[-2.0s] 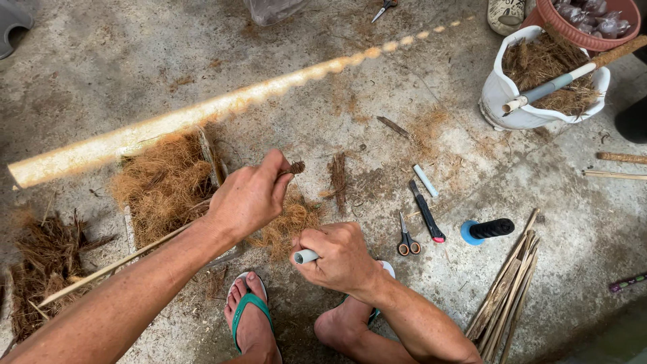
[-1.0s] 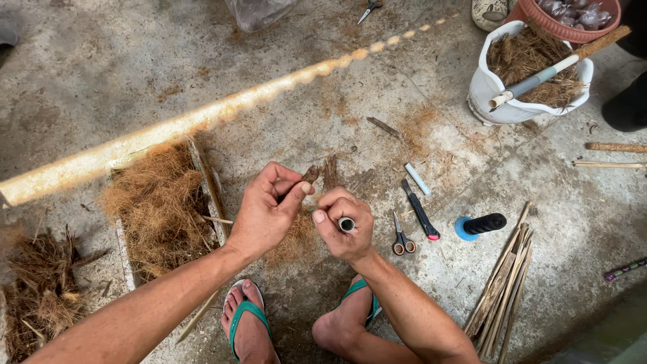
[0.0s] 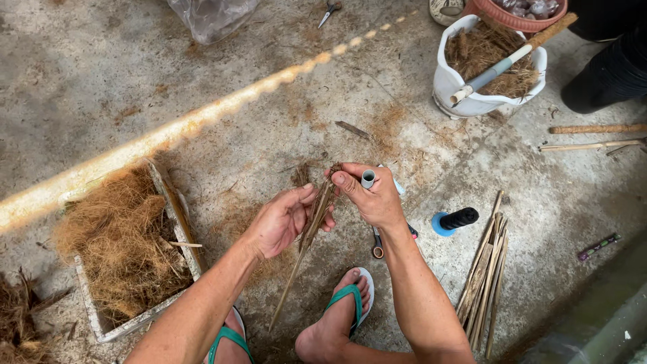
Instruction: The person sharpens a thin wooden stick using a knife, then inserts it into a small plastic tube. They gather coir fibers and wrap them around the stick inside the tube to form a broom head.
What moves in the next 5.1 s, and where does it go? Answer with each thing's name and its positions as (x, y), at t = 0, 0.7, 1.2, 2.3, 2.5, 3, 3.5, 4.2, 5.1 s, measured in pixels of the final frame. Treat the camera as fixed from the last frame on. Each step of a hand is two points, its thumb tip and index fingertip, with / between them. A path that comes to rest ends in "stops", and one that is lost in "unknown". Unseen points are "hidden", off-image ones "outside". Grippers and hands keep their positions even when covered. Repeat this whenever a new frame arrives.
thin wooden stick wrapped with coir: (308, 235) (295, 243) (291, 246) (306, 218) (305, 219) (304, 237) (301, 233) (308, 226) (372, 174)
short gray plastic tube: (368, 179) (359, 195) (350, 196) (364, 174) (366, 174) (364, 184) (358, 187) (357, 191) (438, 161)
left hand: (305, 185)/(331, 198) (312, 207)/(329, 211) (303, 199)/(323, 218) (319, 217)/(325, 201) (320, 214)/(321, 193) (308, 203)/(330, 223) (313, 209)/(326, 215) (313, 203)/(331, 210) (291, 210)/(302, 205)
right hand: (334, 176)/(329, 175) (325, 193)/(321, 183) (317, 191)/(313, 183) (336, 164)/(333, 161) (339, 164)/(333, 163) (335, 178)/(326, 175) (329, 185)/(322, 179) (325, 188)/(321, 180) (407, 142)/(404, 138)

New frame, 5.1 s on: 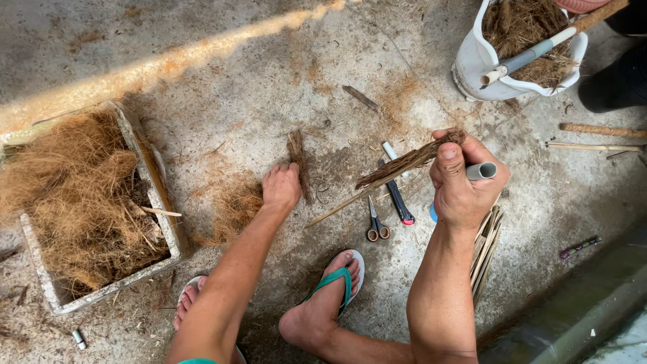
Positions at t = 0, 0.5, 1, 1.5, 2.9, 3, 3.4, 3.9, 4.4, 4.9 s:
thin wooden stick wrapped with coir: (394, 172) (395, 173) (376, 181) (331, 208) (313, 206) (311, 206) (311, 208) (313, 203) (340, 184) (420, 187)
short gray plastic tube: (481, 172) (477, 167) (449, 160) (372, 156) (350, 171) (350, 174) (341, 178) (355, 175) (390, 181) (531, 187)
strip of dark brown coir husk: (299, 165) (299, 165) (300, 138) (341, 156) (326, 182) (325, 183) (315, 187) (304, 179) (311, 153) (274, 167)
left hand: (280, 183)/(292, 179) (291, 159)/(276, 151) (297, 162)/(295, 156) (322, 169)/(320, 164) (313, 167)/(317, 159) (308, 167)/(313, 161) (297, 156)/(301, 157) (278, 142)/(280, 145) (288, 127)/(293, 131) (263, 141)/(270, 144)
right hand: (449, 143)/(442, 134) (444, 144)/(436, 135) (420, 143)/(408, 138) (347, 147)/(347, 154) (320, 165)/(319, 162) (320, 167)/(319, 160) (316, 166)/(319, 167) (331, 160)/(334, 165) (371, 154)/(371, 164) (497, 149)/(488, 157)

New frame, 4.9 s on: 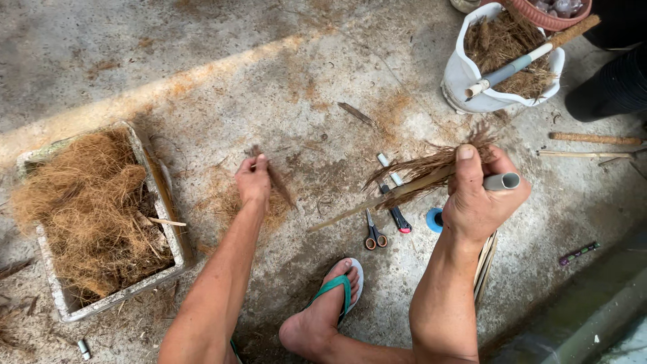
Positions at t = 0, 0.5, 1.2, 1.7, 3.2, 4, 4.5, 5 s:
thin wooden stick wrapped with coir: (406, 188) (361, 204) (337, 202) (333, 195) (323, 194) (320, 234) (320, 245) (318, 240)
short gray plastic tube: (501, 182) (426, 165) (404, 164) (401, 163) (378, 169) (393, 189) stops
strip of dark brown coir husk: (274, 179) (321, 188) (310, 174) hidden hidden hidden hidden hidden
left hand: (263, 157)/(270, 160) (330, 154)/(334, 159) (309, 170)/(314, 156) (349, 194)/(348, 170) (338, 185)/(342, 178) (338, 205)/(339, 201) (339, 220)/(339, 219) (338, 213)/(337, 212)
right hand: (468, 150)/(463, 158) (391, 150)/(390, 151) (372, 155)/(364, 156) (373, 153)/(361, 153) (353, 160)/(338, 161) (357, 202)/(343, 176) (363, 218)/(353, 191) (363, 209)/(348, 182)

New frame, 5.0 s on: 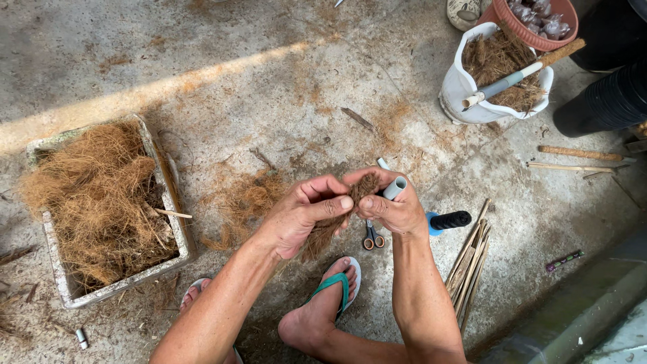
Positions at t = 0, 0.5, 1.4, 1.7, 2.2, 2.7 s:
thin wooden stick wrapped with coir: (323, 229) (317, 215) (316, 235) (320, 231) (322, 215) (309, 208)
short gray plastic tube: (395, 188) (399, 188) (403, 189) (405, 188) (398, 182) (381, 186)
left hand: (345, 202)/(343, 202) (356, 198)/(353, 194) (350, 224)/(354, 225) (354, 208)/(356, 227) (350, 199)/(342, 218) (346, 205)/(343, 175)
right hand: (366, 201)/(352, 177) (365, 189)/(356, 178) (374, 190)/(365, 187) (373, 185)/(367, 182) (369, 178)/(362, 174) (353, 181)/(349, 178)

